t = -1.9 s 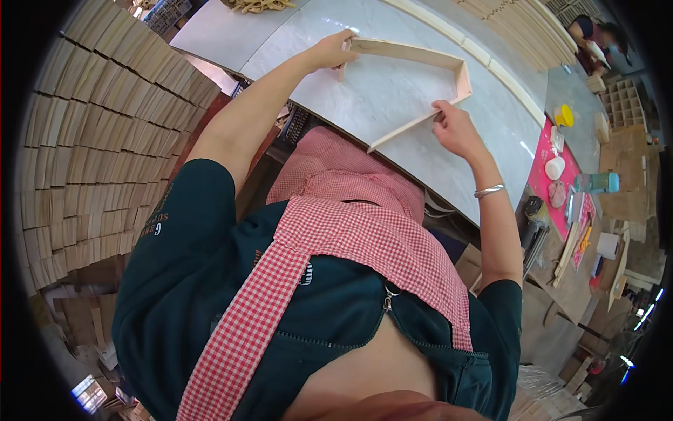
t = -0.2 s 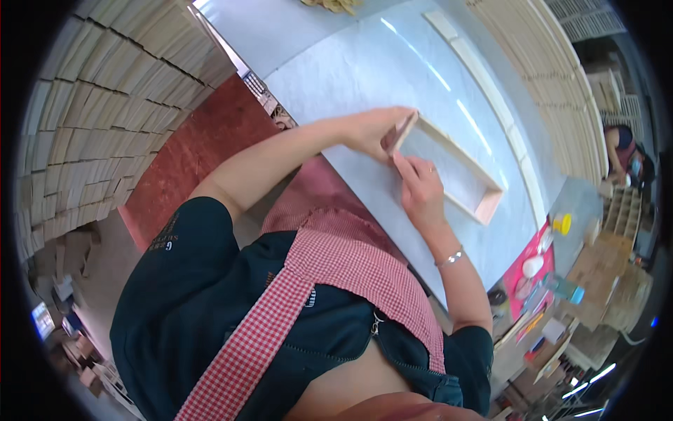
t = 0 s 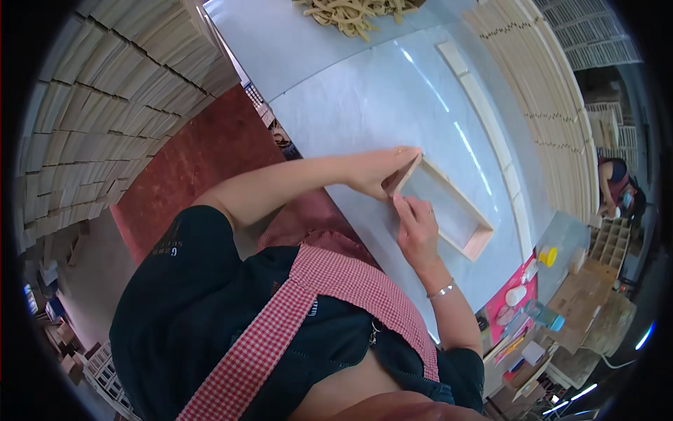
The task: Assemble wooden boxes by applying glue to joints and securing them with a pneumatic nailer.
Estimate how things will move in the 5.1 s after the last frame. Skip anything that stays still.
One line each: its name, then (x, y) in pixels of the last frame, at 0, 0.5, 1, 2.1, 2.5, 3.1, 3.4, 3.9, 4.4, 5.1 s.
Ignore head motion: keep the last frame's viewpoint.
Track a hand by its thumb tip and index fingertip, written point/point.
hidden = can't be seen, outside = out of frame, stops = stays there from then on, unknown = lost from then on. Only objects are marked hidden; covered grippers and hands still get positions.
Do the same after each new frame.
rectangular wooden box frame: (440, 205) (429, 194) (421, 202) (443, 227) (443, 222) (421, 204) (431, 213) (420, 209) (441, 205) (451, 219)
tan rubber band: hidden hidden (422, 35) (430, 185) (432, 208) hidden hidden hidden hidden hidden
left hand: (391, 198)/(420, 157) (386, 188)/(421, 145) (381, 188)/(417, 151) (391, 216)/(429, 167) (392, 203)/(432, 171) (367, 189)/(402, 154) (380, 193)/(414, 158) (376, 180)/(379, 173) (402, 172)/(403, 168) (432, 244)/(450, 241)
right hand: (402, 217)/(394, 199) (382, 12)/(380, 2) (447, 42)/(448, 43) (431, 193)/(434, 194) (387, 231)/(393, 231) (465, 261)/(480, 247) (456, 266)/(469, 252) (449, 265)/(453, 256) (468, 259)/(473, 250) (527, 291)/(526, 300)

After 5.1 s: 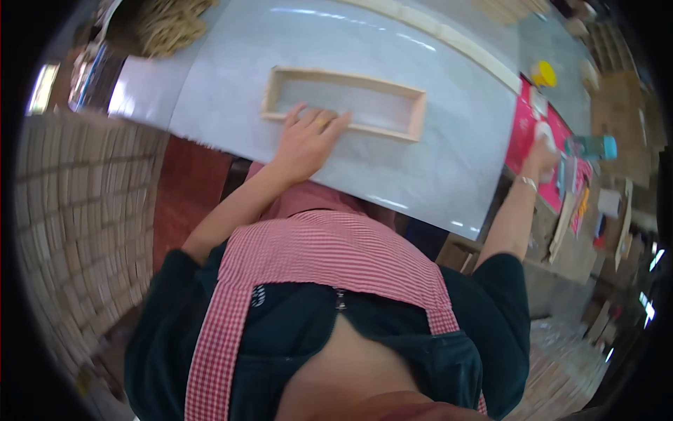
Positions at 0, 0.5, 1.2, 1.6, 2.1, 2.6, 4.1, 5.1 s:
rectangular wooden box frame: (345, 102) (331, 115) stops
white glue bottle with red nozzle: (544, 135) (382, 128) (323, 124) (330, 95) (375, 100) (439, 125) (358, 153) (411, 169)
left hand: (327, 136)/(341, 119) (325, 170)/(332, 152) (343, 182)/(346, 160) (346, 182)/(349, 160) (346, 179)/(348, 157) (347, 171)/(350, 151) (345, 182)/(350, 164) (347, 176)/(348, 157)
right hand: (541, 135)/(549, 148) (387, 141)/(407, 126) (313, 135)/(331, 105) (315, 109)/(339, 79) (356, 110)/(384, 86) (427, 132)/(457, 121) (339, 175)/(369, 150) (390, 184)/(423, 171)

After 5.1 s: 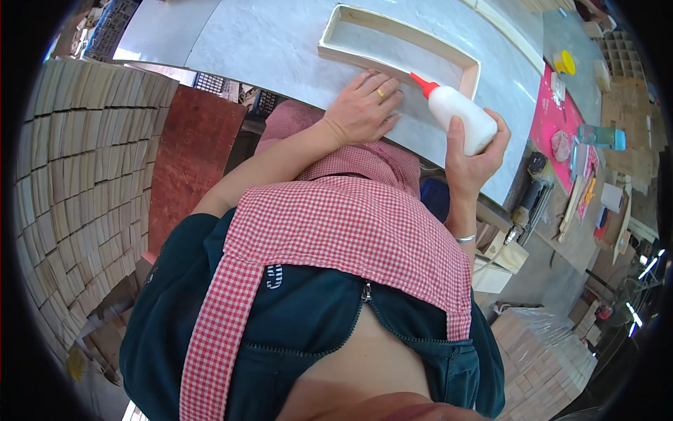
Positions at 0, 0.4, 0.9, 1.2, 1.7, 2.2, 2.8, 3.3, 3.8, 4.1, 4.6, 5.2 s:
white glue bottle with red nozzle: (460, 117) (492, 140) (507, 130) (562, 111) (558, 97) (569, 95) stops
stack of thin wooden panels: hidden hidden hidden hidden (470, 302) (470, 302) (470, 302) (470, 302) (470, 302) (470, 302) (470, 302) (484, 300)
left hand: (397, 114)/(400, 93) (395, 110)/(399, 90) (411, 100)/(417, 79) (426, 94)/(437, 74) (453, 96)/(458, 77) (458, 106)/(462, 87) (479, 146)/(495, 136) (434, 118)/(471, 123) (433, 111)/(472, 123) (458, 136)/(494, 149) (528, 309)/(530, 303) (495, 322)/(493, 310)
right hand: (454, 121)/(487, 111) (490, 141)/(519, 140) (526, 135)/(543, 143) (572, 116)/(579, 129) (572, 130)/(574, 132) (495, 287)/(493, 290) (442, 279)/(437, 286) (422, 258)/(420, 265) (431, 272)/(428, 276) (442, 292)/(435, 292) (473, 313)/(466, 308) (490, 320)/(485, 312)

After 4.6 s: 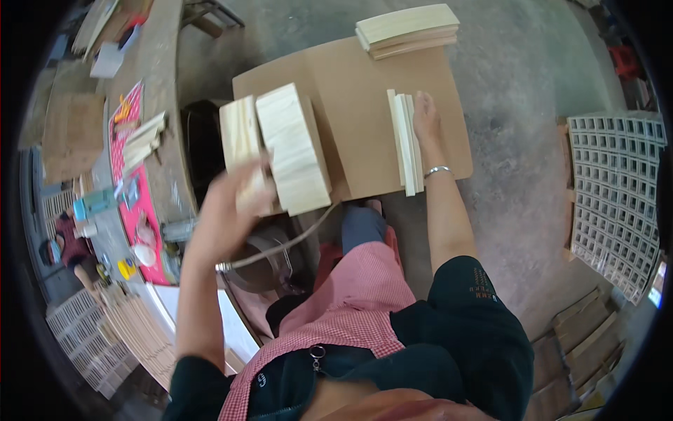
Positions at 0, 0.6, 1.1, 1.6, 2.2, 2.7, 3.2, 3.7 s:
rectangular wooden box frame: (249, 367) (249, 367) (249, 367) (249, 367) (249, 367) (249, 367) (249, 367) (277, 364)
stack of thin wooden panels: (407, 31) (394, 20) (380, 31) (354, 113) (413, 128) stops
wide wooden panel: hidden hidden hidden hidden (366, 129) (412, 221) (249, 372) (268, 369)
left hand: (271, 191)/(265, 160) outside/(392, 8) (394, 11)/(383, 23) (367, 99)/(362, 113) (335, 261)/(330, 239) (309, 386)/(304, 375) (296, 398)/(288, 399) (292, 400)/(288, 399)
right hand: (418, 93)/(422, 95) (412, 10)/(408, 18) (398, 12)/(397, 21) (380, 106)/(382, 98) (349, 179)/(377, 158) (379, 233)/(406, 215) (276, 398)/(256, 401) (272, 394)/(263, 397)

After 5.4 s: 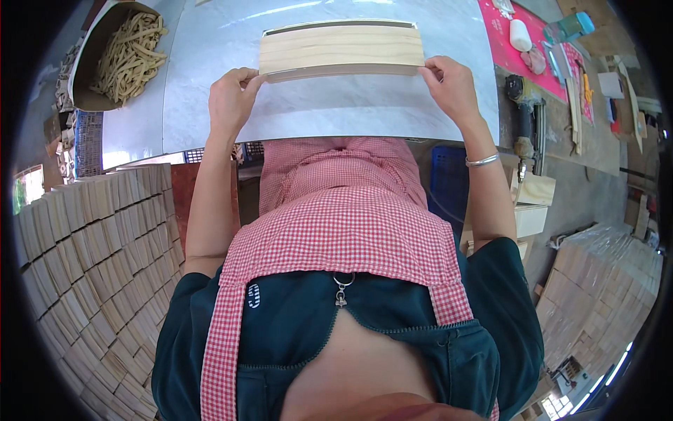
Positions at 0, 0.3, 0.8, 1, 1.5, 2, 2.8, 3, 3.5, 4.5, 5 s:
narrow wooden strip: (575, 114) (575, 114) (575, 114) (575, 114) (575, 114) (579, 97) (369, 29) (325, 25) (327, 29) (341, 21) (336, 18)
left hand: (259, 78)/(254, 77) (253, 79)/(248, 76) (270, 68)/(266, 67) (268, 71)/(261, 56) (215, 103)/(204, 97) (226, 100)/(212, 91) (290, 45)/(287, 20) (250, 39)/(247, 20) (257, 42)/(258, 35) (268, 30)/(268, 24) (263, 28)/(263, 23)
right hand: (426, 73)/(427, 69) (418, 67)/(420, 67) (438, 60)/(439, 62) (481, 61)/(482, 56) (581, 115)/(583, 115) (581, 115)/(580, 114) (463, 47)/(457, 39) (426, 31)/(419, 25) (409, 24)/(403, 20) (420, 22)/(414, 16) (418, 20)/(412, 14)

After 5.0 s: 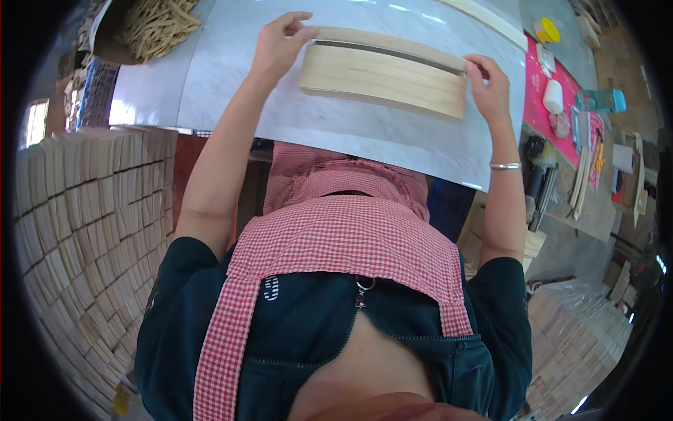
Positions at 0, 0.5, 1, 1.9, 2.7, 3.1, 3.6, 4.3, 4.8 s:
wide wooden panel: (384, 76) (384, 76) (384, 76) (383, 75) (382, 63) (385, 59) (391, 58) (389, 74) (385, 74)
narrow wooden strip: (391, 43) (388, 53) (388, 50) (408, 39) stops
left hand: (313, 31)/(313, 24) (309, 44)/(311, 40) (313, 39)/(311, 37) (315, 48)/(316, 43) (334, 33)/(327, 25) (435, 87)/(446, 54) (446, 97)/(451, 63) (317, 86)/(301, 71) (309, 88)/(298, 84)
right hand: (470, 68)/(466, 60) (468, 77)/(466, 75) (469, 73)/(466, 71) (475, 88)/(475, 83) (481, 88)/(481, 84) (475, 111)/(479, 104) (484, 110)/(483, 115) (479, 124)/(480, 122) (472, 122)/(473, 122)

